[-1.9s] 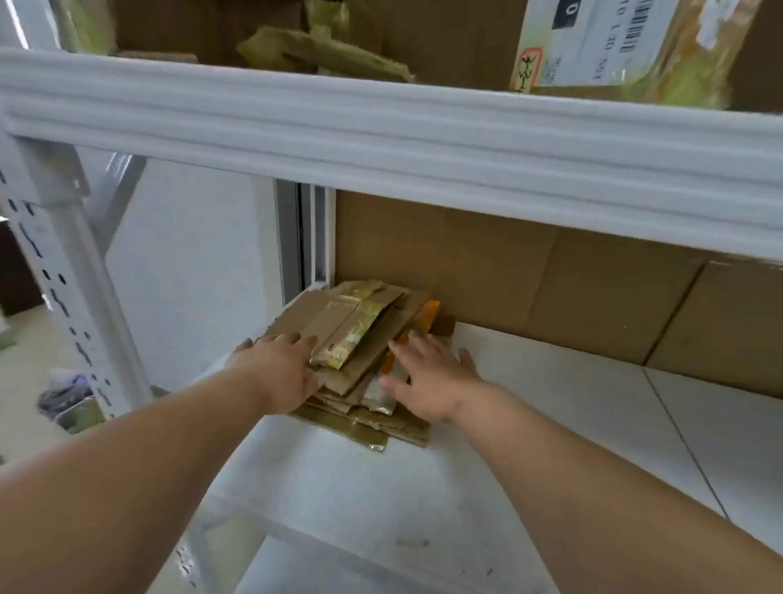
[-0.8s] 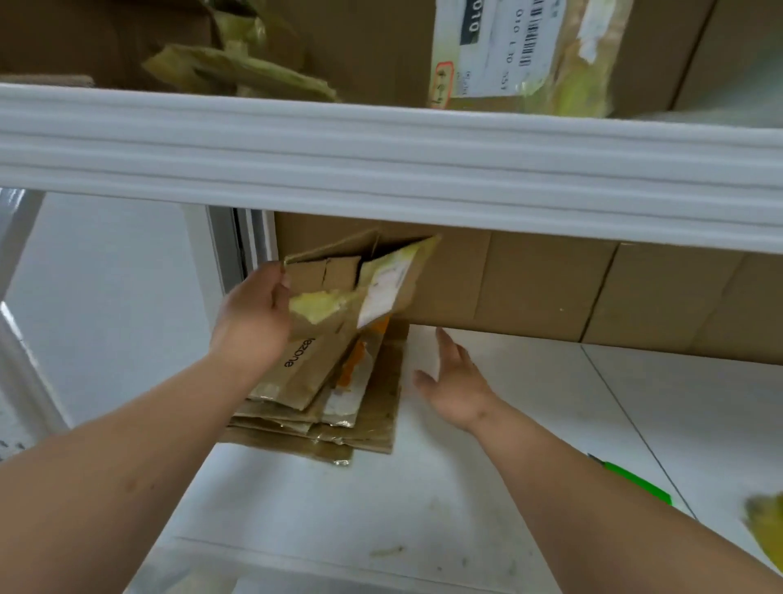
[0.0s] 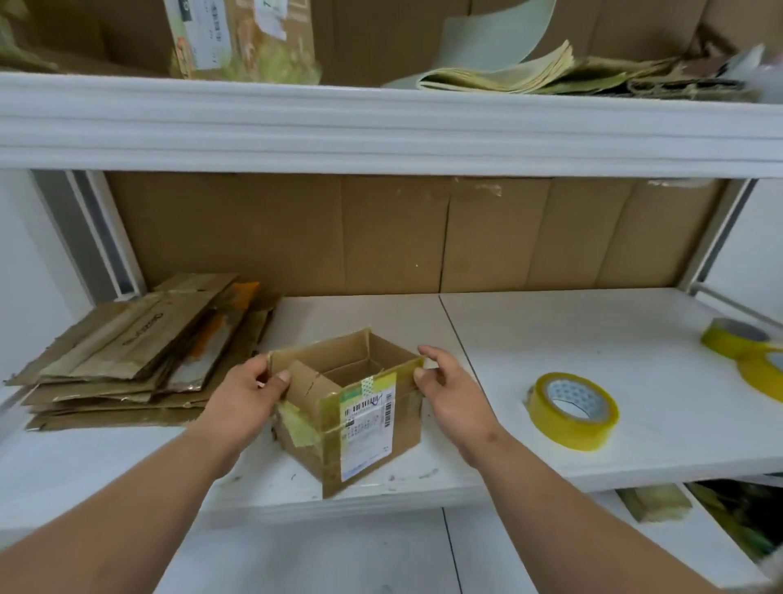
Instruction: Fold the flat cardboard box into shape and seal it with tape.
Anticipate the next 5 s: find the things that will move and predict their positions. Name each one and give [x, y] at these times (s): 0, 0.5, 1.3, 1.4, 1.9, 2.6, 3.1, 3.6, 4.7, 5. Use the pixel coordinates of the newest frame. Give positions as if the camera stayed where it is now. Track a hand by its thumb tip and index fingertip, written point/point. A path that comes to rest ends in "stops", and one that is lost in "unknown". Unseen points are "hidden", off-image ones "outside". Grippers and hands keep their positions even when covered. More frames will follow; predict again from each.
small cardboard box with white label: [349, 410] [358, 419] [362, 419] [362, 418] [362, 428] [377, 426] [418, 412] [416, 412] [406, 420] [406, 424]
yellow packing tape roll: [573, 410] [573, 410] [573, 410] [573, 410] [573, 410] [573, 410] [573, 408] [510, 369] [414, 368] [410, 370]
left hand: [288, 369]/[296, 367] [314, 387]/[328, 377] [325, 415]/[297, 332] [324, 415]/[310, 342] [328, 421]/[327, 388] [375, 437]/[345, 365] [417, 414]/[384, 348] [405, 381]/[402, 363] [381, 362]/[376, 370] [360, 360]/[359, 372]
right hand: [419, 367]/[416, 345] [413, 412]/[401, 381] [406, 411]/[421, 335] [405, 411]/[405, 339] [411, 409]/[399, 382] [405, 409]/[408, 381] [528, 413]/[542, 387] [514, 379]/[517, 372] [420, 384]/[424, 369] [421, 374]/[433, 364]

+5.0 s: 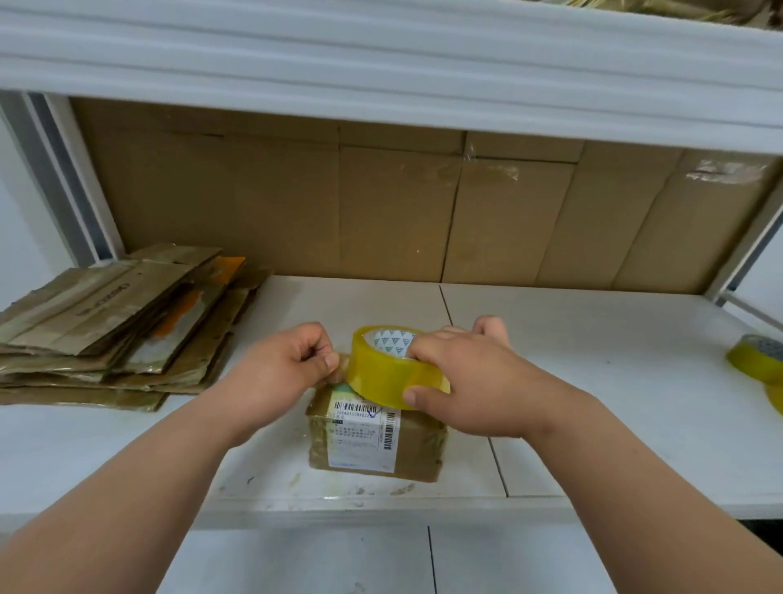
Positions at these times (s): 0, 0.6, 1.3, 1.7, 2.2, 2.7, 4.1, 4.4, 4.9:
small cardboard box with white label: [374, 429] [374, 429] [374, 429] [374, 429] [374, 429] [384, 444] [377, 458] [370, 421] [356, 421]
yellow packing tape roll: [398, 365] [438, 345] [552, 372] [560, 412] [532, 458] [527, 475] [498, 443] [481, 407] [461, 398]
left hand: [331, 357]/[328, 371] [318, 347]/[322, 358] [311, 348]/[323, 352] [318, 348]/[329, 353] [322, 372]/[324, 366] [327, 405]/[329, 404] [406, 502]/[407, 388] [387, 446]/[396, 334] [388, 447]/[385, 358]
right hand: [398, 381]/[415, 369] [429, 355]/[433, 347] [516, 345]/[520, 366] [547, 369]/[531, 397] [501, 396]/[509, 427] [507, 426]/[515, 448] [467, 412]/[469, 415] [469, 394]/[465, 398] [437, 374]/[436, 385]

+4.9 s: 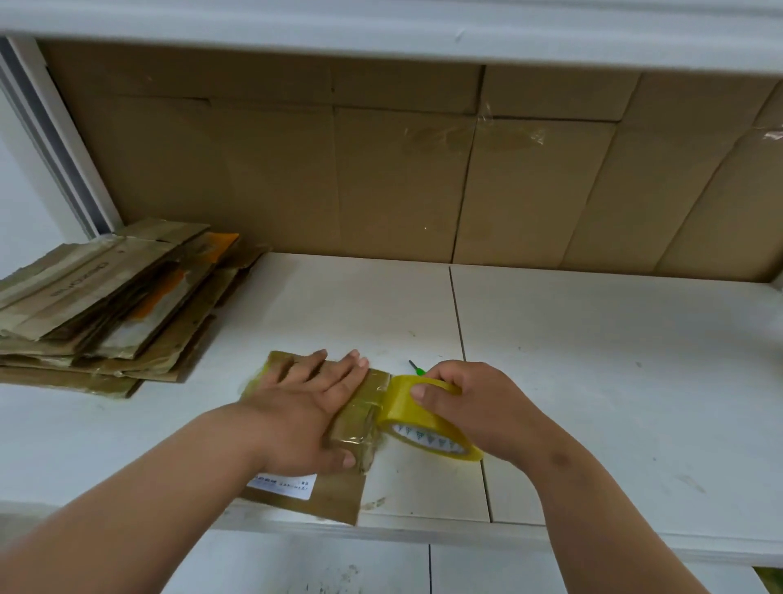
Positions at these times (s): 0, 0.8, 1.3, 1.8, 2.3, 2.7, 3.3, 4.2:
small cardboard box with white label: [318, 429] [320, 432] [353, 355] [357, 352] [364, 341] [371, 341] [372, 340] [362, 341]
yellow packing tape roll: [429, 419] [472, 449] [434, 444] [427, 449] [438, 443] [426, 441] stops
green utility knife: [418, 370] [418, 370] [418, 370] [418, 370] [418, 370] [441, 381] [434, 352] [391, 372]
left hand: [359, 456]/[364, 355] [363, 456]/[364, 360] [338, 378]/[365, 339] [352, 362]/[373, 346] [407, 372]/[374, 343] [383, 395]/[373, 344] [385, 398]/[367, 343] [378, 399]/[363, 346]
right hand: [414, 380]/[416, 391] [455, 406]/[471, 437] [418, 398]/[420, 424] [425, 424]/[409, 424] [449, 422]/[428, 412] [439, 374]/[457, 373] [452, 352]/[434, 353] [402, 361]/[392, 368]

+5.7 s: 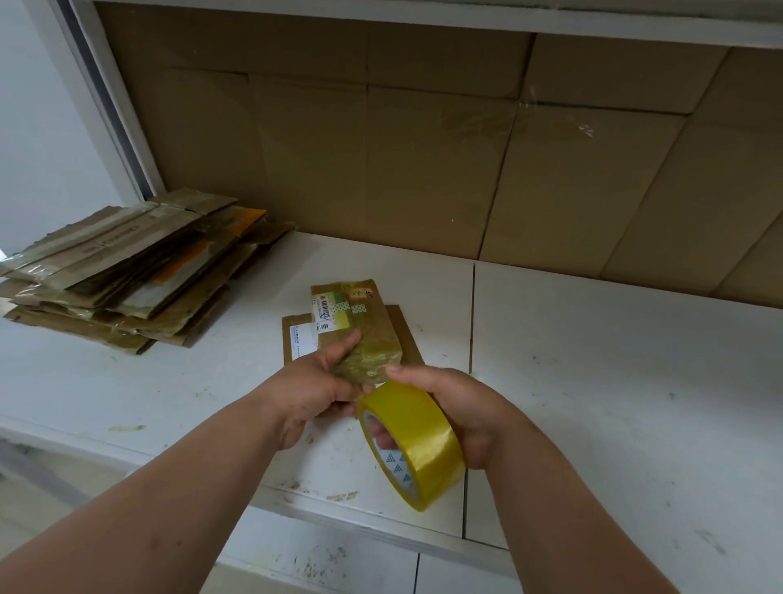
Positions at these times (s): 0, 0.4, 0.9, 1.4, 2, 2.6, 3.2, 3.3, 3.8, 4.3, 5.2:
yellow packing tape roll: [411, 445] [412, 444] [413, 448] [417, 454] [427, 463] [427, 459] [402, 446] [395, 422] [407, 382] [453, 355] [472, 347]
left hand: [369, 394]/[366, 331] [377, 394]/[365, 331] [353, 342]/[366, 327] [370, 364]/[368, 335] [392, 382]/[366, 337] [349, 327]/[356, 318] [355, 364]/[349, 375] [340, 352]/[339, 364] [321, 315]/[326, 328] [266, 297]/[279, 307] [294, 355]/[297, 360]
right hand: [383, 370]/[367, 400] [388, 371]/[374, 386] [382, 389]/[366, 391] [394, 393]/[381, 391] [410, 401]/[391, 397] [416, 405]/[395, 389] [381, 411]/[367, 360] [392, 412]/[388, 349] [441, 376]/[429, 381] [475, 330]/[466, 335] [448, 303]/[451, 317]

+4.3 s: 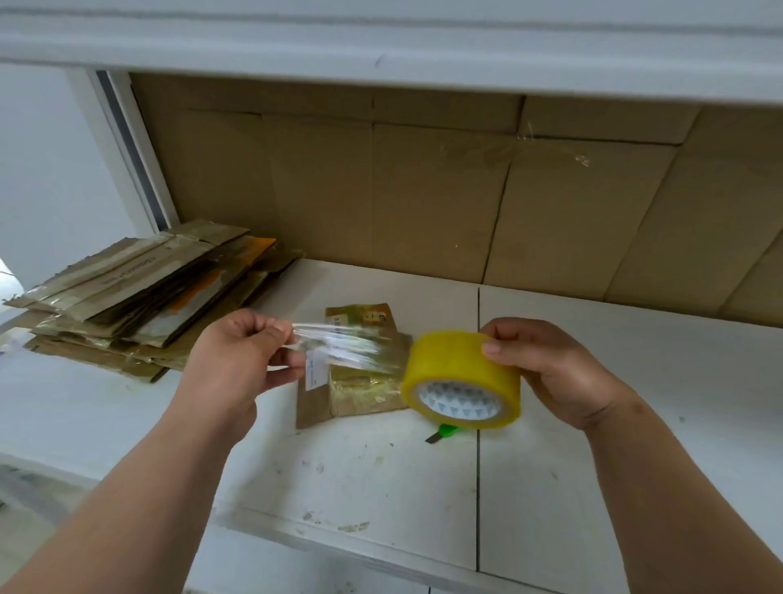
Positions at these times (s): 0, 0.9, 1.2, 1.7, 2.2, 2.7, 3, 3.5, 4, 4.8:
small cardboard box with white label: [357, 365] [357, 365] [357, 365] [371, 356] [355, 334] [354, 326] [364, 328] [369, 334] [385, 330] [396, 329]
yellow packing tape roll: [461, 380] [479, 371] [472, 374] [456, 379] [397, 395] [401, 397] [393, 409] [399, 435] [405, 443] [404, 446]
green utility knife: [447, 431] [447, 431] [447, 431] [447, 431] [447, 431] [447, 431] [447, 431] [447, 431] [447, 431] [471, 361]
left hand: [280, 325]/[292, 334] [305, 380]/[308, 385] [311, 391]/[312, 401] [313, 395]/[336, 387] [318, 344]/[308, 328] [360, 358]/[329, 324] [354, 356]/[334, 314] [354, 348]/[333, 306] [370, 361]/[342, 334] [367, 391]/[353, 343]
right hand: [482, 356]/[473, 360] [454, 328]/[458, 341] [437, 332]/[449, 348] [407, 347]/[426, 355] [381, 362]/[389, 366] [401, 366]/[398, 379] [398, 396]/[396, 399] [415, 433]/[400, 422] [419, 462]/[407, 448] [473, 364]/[456, 357]

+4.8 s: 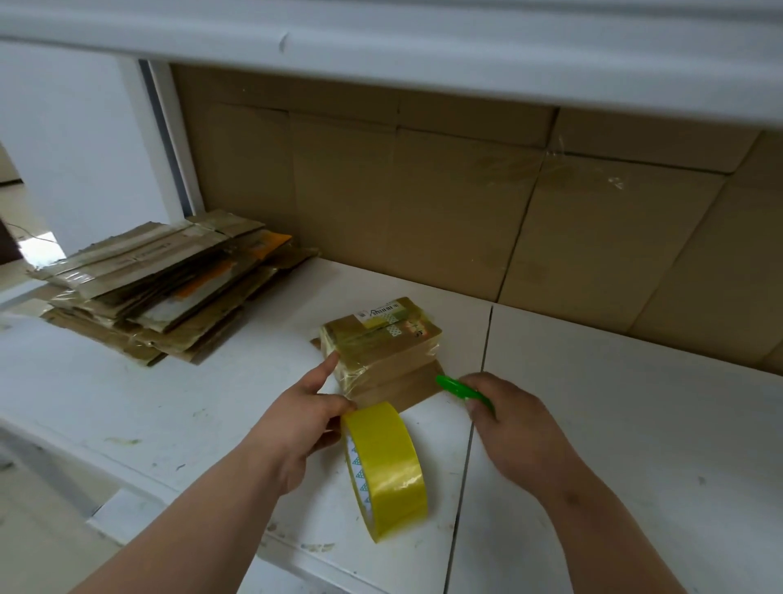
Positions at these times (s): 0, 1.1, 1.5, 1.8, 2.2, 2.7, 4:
small cardboard box with white label: [380, 349] [389, 343] [396, 345] [399, 355] [403, 359] [402, 355] [404, 364]
green utility knife: [462, 391] [377, 380] [377, 382] [422, 394] [434, 430] hidden hidden
left hand: [353, 406]/[346, 354] [356, 406]/[347, 356] [354, 406]/[355, 357] [352, 410]/[357, 352] [354, 413]/[357, 354] [362, 412]/[361, 351] [375, 387]/[378, 344]
right hand: [469, 392]/[452, 381] [391, 371]/[389, 381] [391, 373]/[391, 381] [441, 386]/[441, 397] [444, 413]/[439, 391] [368, 399]/[366, 417] [418, 396]/[420, 395]

